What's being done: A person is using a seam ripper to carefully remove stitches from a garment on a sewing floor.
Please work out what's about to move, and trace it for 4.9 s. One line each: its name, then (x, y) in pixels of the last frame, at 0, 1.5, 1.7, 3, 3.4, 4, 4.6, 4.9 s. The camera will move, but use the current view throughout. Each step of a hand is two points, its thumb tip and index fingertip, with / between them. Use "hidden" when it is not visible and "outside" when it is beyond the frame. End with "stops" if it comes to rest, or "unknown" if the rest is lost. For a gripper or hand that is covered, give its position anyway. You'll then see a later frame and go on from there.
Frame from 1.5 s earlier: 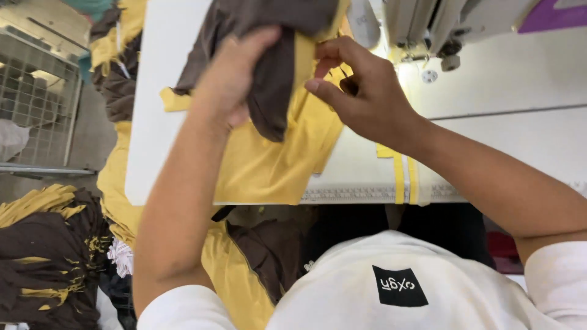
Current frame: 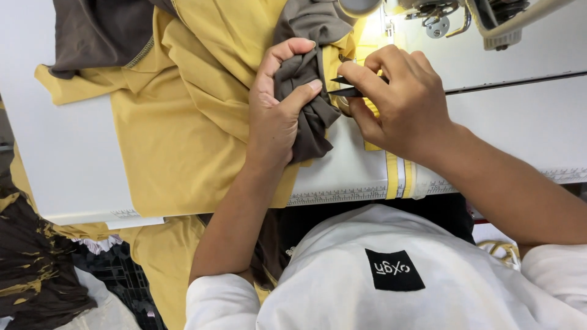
yellow and brown garment: (211, 87) (212, 92) (212, 91) (210, 161) (205, 188) (202, 171) (191, 148) (194, 131)
black thread snips: (350, 88) (353, 94) (365, 101) (355, 192) (381, 266) (352, 140) (367, 97) (373, 118)
left hand: (318, 83)/(307, 48) (326, 87)/(315, 47) (324, 85)/(313, 44) (215, 166)/(177, 152) (230, 174)/(183, 160) (256, 175)/(231, 138) (299, 167)/(286, 128) (297, 123)/(300, 90)
right hand: (354, 89)/(344, 71) (352, 93)/(360, 84) (354, 110)/(359, 85) (315, 188)/(321, 183) (323, 270)/(317, 262) (287, 167)/(295, 156) (323, 93)/(342, 112) (343, 95)/(331, 93)

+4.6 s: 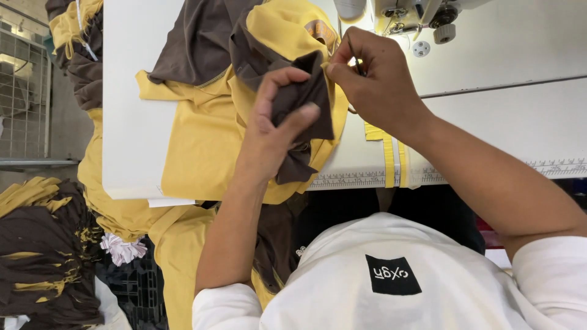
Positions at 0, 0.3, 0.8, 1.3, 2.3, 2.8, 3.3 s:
yellow and brown garment: (243, 92) (245, 91) (253, 80) (257, 78) (256, 80) stops
black thread snips: (359, 69) (366, 89) (365, 93) (364, 78) (354, 79) (357, 82) (358, 84)
left hand: (311, 107)/(304, 82) (313, 94)/(316, 67) (330, 76)/(336, 47) (337, 73)/(334, 51) (337, 73)/(335, 51) (337, 77)/(331, 52) (338, 79)/(331, 49)
right hand: (331, 68)/(342, 77) (345, 74)/(336, 71) (369, 87)/(344, 66) (359, 83)/(364, 68) (358, 76)/(364, 74) (359, 80)/(366, 77) (362, 83)/(371, 82)

